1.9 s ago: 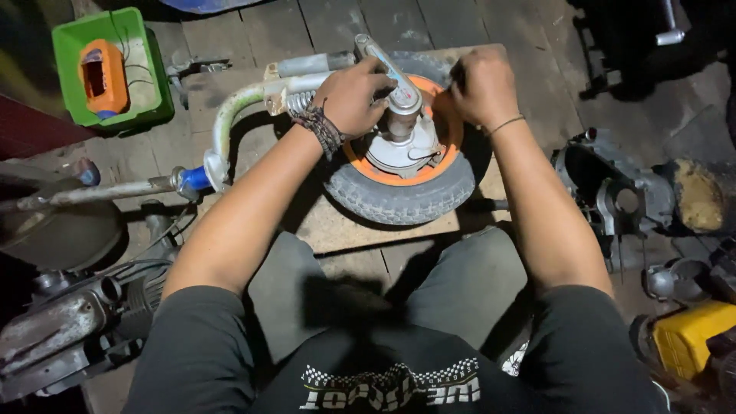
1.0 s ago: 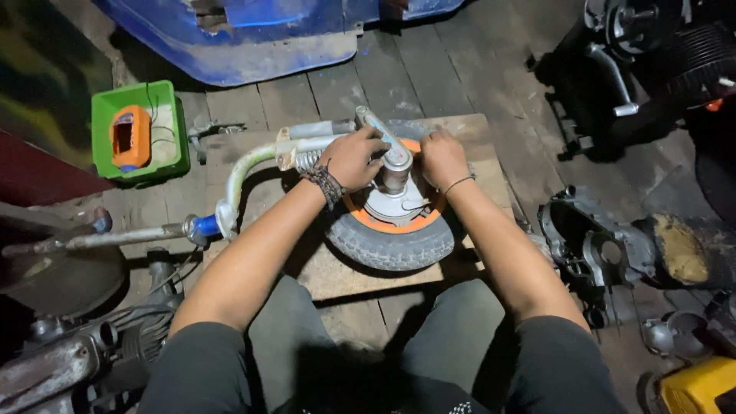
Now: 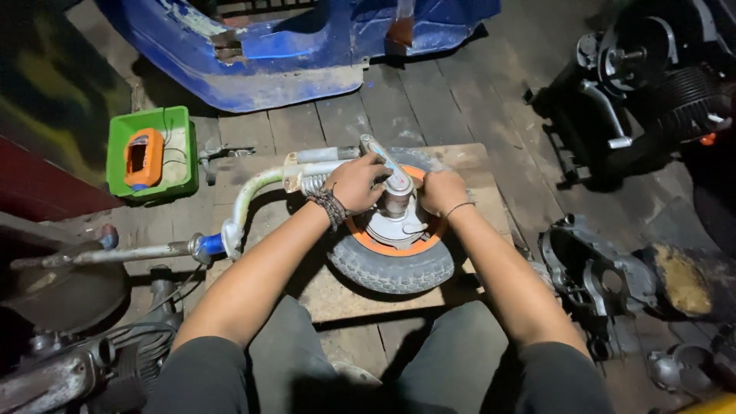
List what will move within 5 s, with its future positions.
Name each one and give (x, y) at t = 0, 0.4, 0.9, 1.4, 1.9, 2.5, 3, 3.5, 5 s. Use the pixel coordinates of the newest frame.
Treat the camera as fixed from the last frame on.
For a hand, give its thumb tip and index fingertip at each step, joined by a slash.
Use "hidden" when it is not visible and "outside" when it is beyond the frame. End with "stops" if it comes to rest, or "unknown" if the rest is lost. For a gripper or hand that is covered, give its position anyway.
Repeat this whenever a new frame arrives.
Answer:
right hand: (427, 191)/(431, 190) (429, 196)/(435, 191) (428, 181)/(428, 183) (422, 167)/(424, 165) (425, 182)/(429, 171) (443, 163)/(450, 158) (419, 180)/(420, 175) (420, 179)/(421, 177) (429, 193)/(434, 190)

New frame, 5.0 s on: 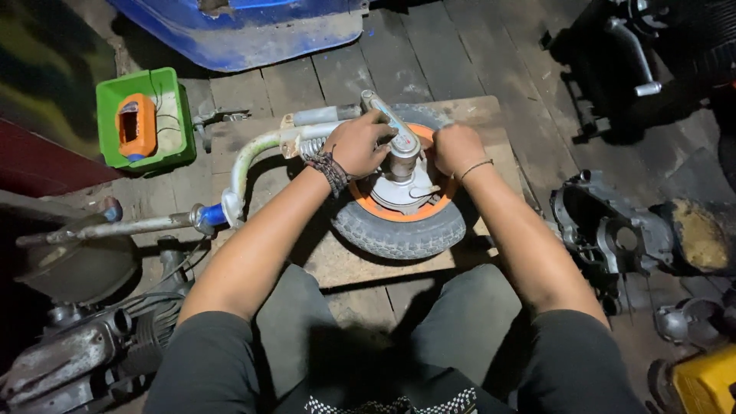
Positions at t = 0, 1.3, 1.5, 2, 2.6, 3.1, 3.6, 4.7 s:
small metal wrench: hidden hidden hidden (462, 109) (440, 118) (465, 114) hidden hidden
right hand: (440, 153)/(445, 148) (433, 145)/(437, 139) (438, 156)/(443, 151) (462, 116)/(466, 111) (443, 121)/(441, 113) (465, 116)/(471, 112) (442, 149)/(442, 146) (441, 151)/(448, 143)

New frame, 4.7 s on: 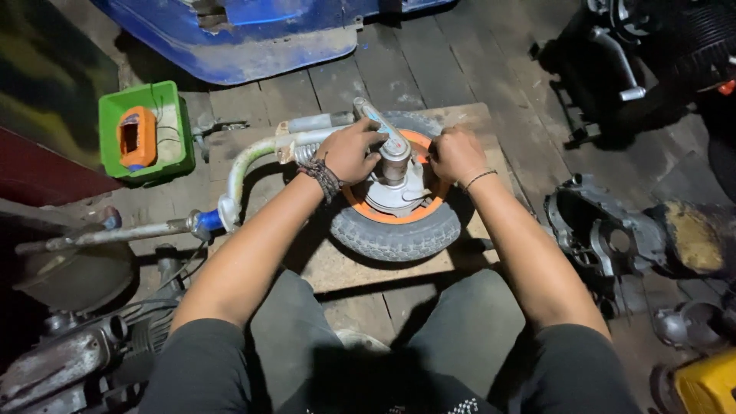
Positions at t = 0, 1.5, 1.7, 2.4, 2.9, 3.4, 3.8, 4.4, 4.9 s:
small metal wrench: hidden hidden hidden hidden hidden (434, 149) (439, 146) (447, 141) (452, 133)
right hand: (433, 160)/(440, 152) (432, 157)/(436, 152) (427, 157)/(434, 154) (428, 145)/(430, 139) (425, 145)/(430, 137) (437, 152)/(445, 149) (429, 155)/(444, 152) (451, 145)/(453, 140) (431, 149)/(437, 146)

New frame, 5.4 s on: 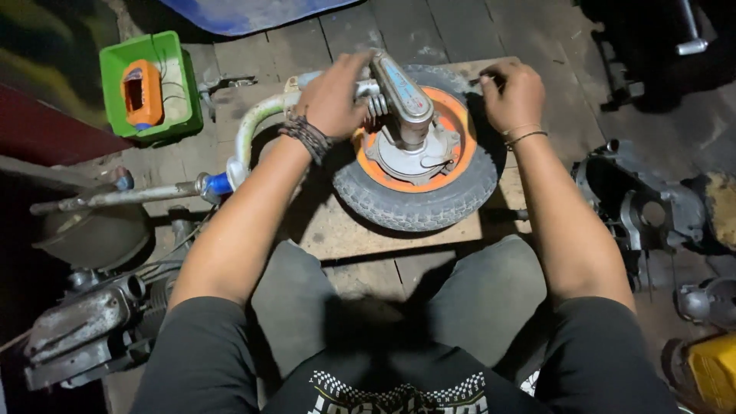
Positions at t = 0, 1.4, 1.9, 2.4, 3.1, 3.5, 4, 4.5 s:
small metal wrench: (483, 79) (472, 87) (477, 82) (470, 79) (459, 83) (457, 85) (459, 85) (455, 79)
left hand: (357, 103)/(372, 52) (343, 93)/(329, 59) (388, 86)/(376, 67) (406, 101)/(392, 82) (408, 110)/(395, 73) (409, 120)/(391, 90) (408, 113)/(391, 75) (384, 81)/(373, 80)
right hand: (487, 79)/(487, 77) (473, 86)/(479, 85) (474, 88)/(479, 87) (466, 82)/(471, 78) (456, 88)/(463, 83) (456, 91)/(461, 85) (456, 91)/(461, 85) (458, 71)/(460, 71)

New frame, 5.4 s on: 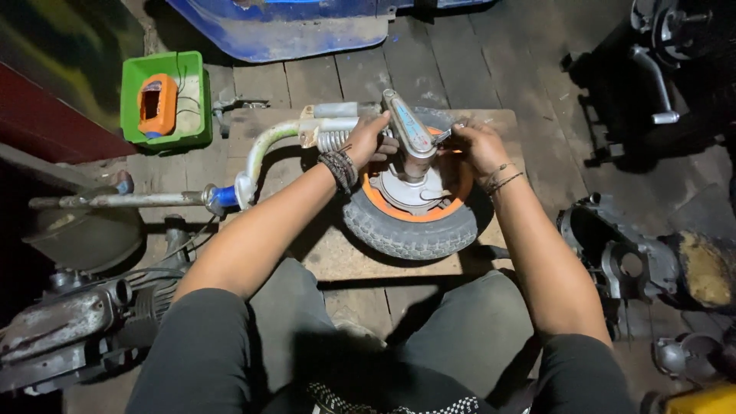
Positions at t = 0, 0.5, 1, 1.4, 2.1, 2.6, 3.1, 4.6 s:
small metal wrench: (450, 132) (465, 121) (470, 127) (445, 131) (434, 143) (437, 135) (434, 137) hidden
left hand: (387, 110)/(379, 117) (392, 116)/(382, 112) (419, 143)/(417, 113) (420, 146)/(418, 117) (418, 150)/(421, 123) (416, 152)/(421, 128) (414, 156)/(420, 129) (406, 147)/(416, 120)
right hand: (455, 124)/(458, 127) (471, 117)/(469, 119) (472, 122)/(472, 126) (442, 136)/(445, 131) (438, 154)/(445, 150) (440, 146)/(446, 145) (436, 149)/(443, 146) (442, 143)/(447, 139)

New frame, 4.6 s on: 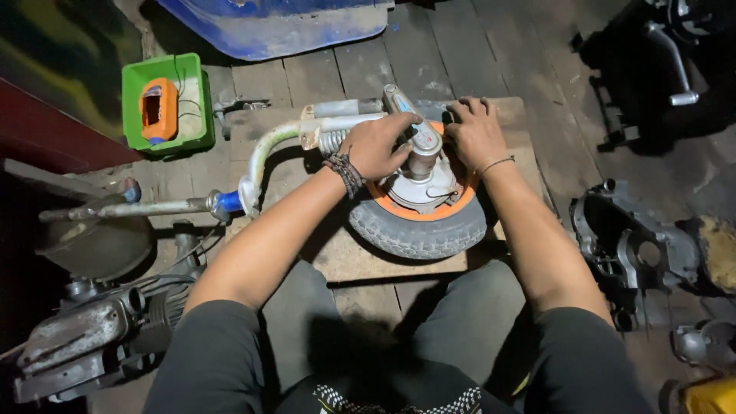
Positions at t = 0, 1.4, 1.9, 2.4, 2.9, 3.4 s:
scooter front fork with orange-rimmed wheel: (419, 175) (421, 174) (423, 176) (434, 183) (427, 187) (442, 183)
small metal wrench: hidden hidden hidden (498, 135) (519, 152) (521, 148)
left hand: (408, 145)/(417, 117) (409, 141)/(417, 116) (412, 145)/(420, 117) (380, 129)/(378, 103) (460, 136)/(468, 111) (441, 131)/(450, 107)
right hand: (445, 137)/(450, 132) (440, 125)/(442, 122) (457, 122)/(460, 107) (500, 142)/(502, 132) (519, 157)/(526, 151) (523, 151)/(524, 148)

